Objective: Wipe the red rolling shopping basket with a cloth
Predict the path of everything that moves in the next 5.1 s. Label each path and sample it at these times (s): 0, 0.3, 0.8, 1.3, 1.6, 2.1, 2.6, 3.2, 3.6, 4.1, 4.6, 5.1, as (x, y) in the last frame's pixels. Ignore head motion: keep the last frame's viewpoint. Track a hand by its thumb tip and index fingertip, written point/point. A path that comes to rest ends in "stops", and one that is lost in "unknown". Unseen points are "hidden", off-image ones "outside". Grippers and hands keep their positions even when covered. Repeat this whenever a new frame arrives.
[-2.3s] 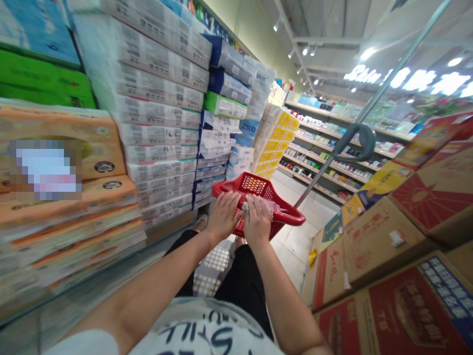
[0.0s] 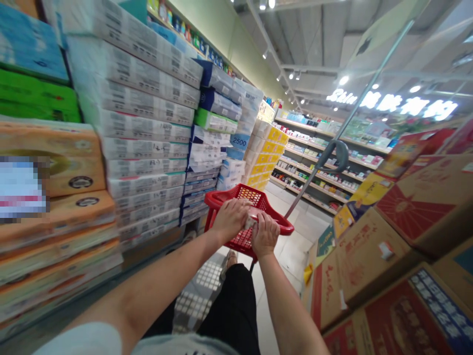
crumpled whitish cloth: (250, 216) (245, 214) (241, 212) (241, 220) (238, 217) (240, 221) (239, 220) (240, 224) (240, 224) (227, 206) (238, 208) (231, 205)
left hand: (248, 216)/(251, 208) (243, 203)/(241, 199) (237, 208)/(236, 203) (240, 214)/(238, 203) (237, 210)/(233, 206) (237, 212)/(234, 206) (237, 211)/(232, 206) (239, 214)/(232, 206) (238, 215)/(232, 207) (225, 201)/(230, 194) (241, 219)/(241, 206) (233, 211)/(229, 205)

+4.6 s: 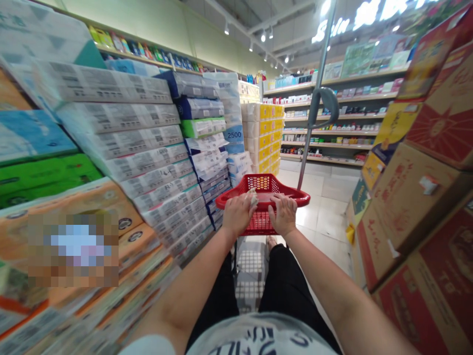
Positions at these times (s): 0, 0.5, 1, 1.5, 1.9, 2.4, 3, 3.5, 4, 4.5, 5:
left hand: (257, 207)/(253, 196) (247, 202)/(243, 198) (246, 199)/(242, 201) (249, 205)/(243, 203) (249, 203)/(242, 203) (252, 203)/(243, 203) (251, 202)/(244, 202) (253, 206)/(244, 201) (253, 207)/(244, 203) (255, 207)/(249, 199) (255, 212)/(250, 198)

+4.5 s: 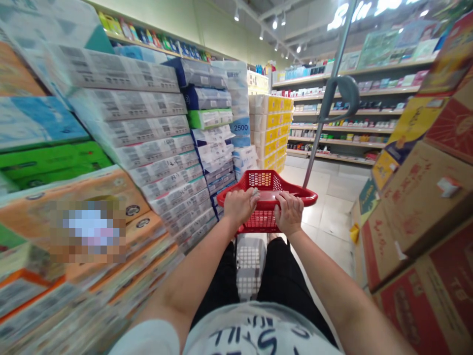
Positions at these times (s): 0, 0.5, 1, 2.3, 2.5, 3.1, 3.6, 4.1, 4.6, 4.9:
crumpled whitish cloth: (253, 194) (252, 194) (267, 197) (270, 195) (264, 194) (270, 192) (265, 200) (271, 204) (271, 201) (271, 197)
left hand: (259, 201)/(253, 192) (259, 206)/(254, 192) (267, 209)/(268, 194) (269, 200)/(270, 190) (268, 193)/(268, 189) (269, 190)/(269, 181) (261, 196)/(254, 198) (263, 197)/(254, 202) (257, 196)/(251, 202) (254, 197)/(249, 203)
right hand: (276, 205)/(276, 196) (276, 204)/(276, 196) (276, 201)/(275, 197) (280, 199)/(279, 195) (279, 199)/(279, 195) (276, 191)/(275, 184) (270, 202)/(268, 195) (277, 206)/(272, 194) (268, 206)/(269, 195) (273, 198)/(270, 192)

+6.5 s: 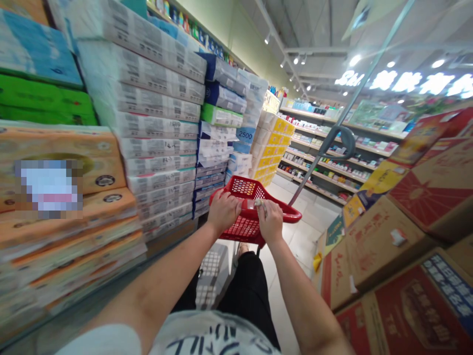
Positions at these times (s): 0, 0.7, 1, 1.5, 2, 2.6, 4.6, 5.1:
crumpled whitish cloth: (259, 204) (264, 205) (266, 205) (267, 206) (266, 212) (267, 213) (275, 215) (268, 210)
left hand: (241, 204)/(239, 206) (241, 204)/(239, 207) (241, 204)/(239, 207) (241, 204)/(238, 207) (241, 201)/(235, 205) (242, 202)/(236, 205) (274, 224)/(287, 207) (261, 207)/(263, 200)
right hand: (261, 208)/(260, 203) (265, 210)/(263, 204) (268, 208)/(266, 205) (269, 208)/(268, 207) (268, 217)/(268, 209) (269, 218)/(268, 209) (272, 217)/(271, 208) (272, 214)/(272, 205)

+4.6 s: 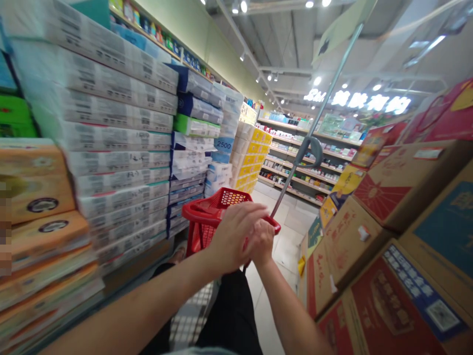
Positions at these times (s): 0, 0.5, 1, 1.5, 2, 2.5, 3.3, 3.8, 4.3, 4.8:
red rolling shopping basket: (228, 214) (232, 217) (230, 220) (233, 220) stops
crumpled whitish cloth: (256, 227) (248, 223) (252, 223) (252, 217) (252, 221) (252, 227) (255, 224) (253, 221) (253, 223) (253, 227)
left hand: (252, 238)/(263, 219) (242, 220)/(243, 212) stops
right hand: (253, 229)/(251, 220) (253, 226)/(252, 217) (255, 224)/(254, 222) (255, 222)/(255, 226) (257, 225)/(256, 221) (258, 228)/(256, 224) (260, 228)/(258, 227) (259, 227)/(257, 227) (257, 228)/(257, 224) (256, 231)/(256, 223)

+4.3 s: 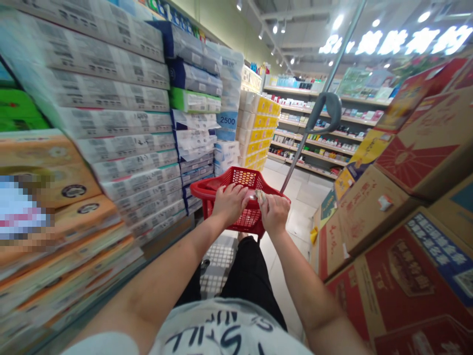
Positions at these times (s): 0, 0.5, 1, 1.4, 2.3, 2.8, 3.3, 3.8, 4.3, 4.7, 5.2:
red rolling shopping basket: (241, 198) (241, 198) (241, 198) (241, 200) (242, 201) (236, 197) (234, 197) stops
crumpled whitish cloth: (261, 197) (261, 201) (259, 196) (261, 196) (260, 199) (254, 195) (238, 197) (230, 194) (229, 198) (227, 195) (226, 187)
left hand: (248, 198)/(249, 189) (248, 197)/(249, 189) (249, 197)/(249, 189) (249, 200)/(249, 191) (249, 201)/(249, 193) (242, 196)/(244, 189) (227, 189)/(232, 184) (223, 189)/(229, 184) (219, 183)/(224, 179) stops
right hand: (265, 202)/(265, 199) (264, 204)/(264, 197) (263, 200)/(264, 199) (264, 200)/(266, 203) (265, 201)/(266, 202) (258, 197)/(259, 198) (237, 202)/(240, 190) (230, 200)/(225, 190) (224, 190)/(222, 182) (222, 194)/(219, 182) (224, 198)/(216, 188)

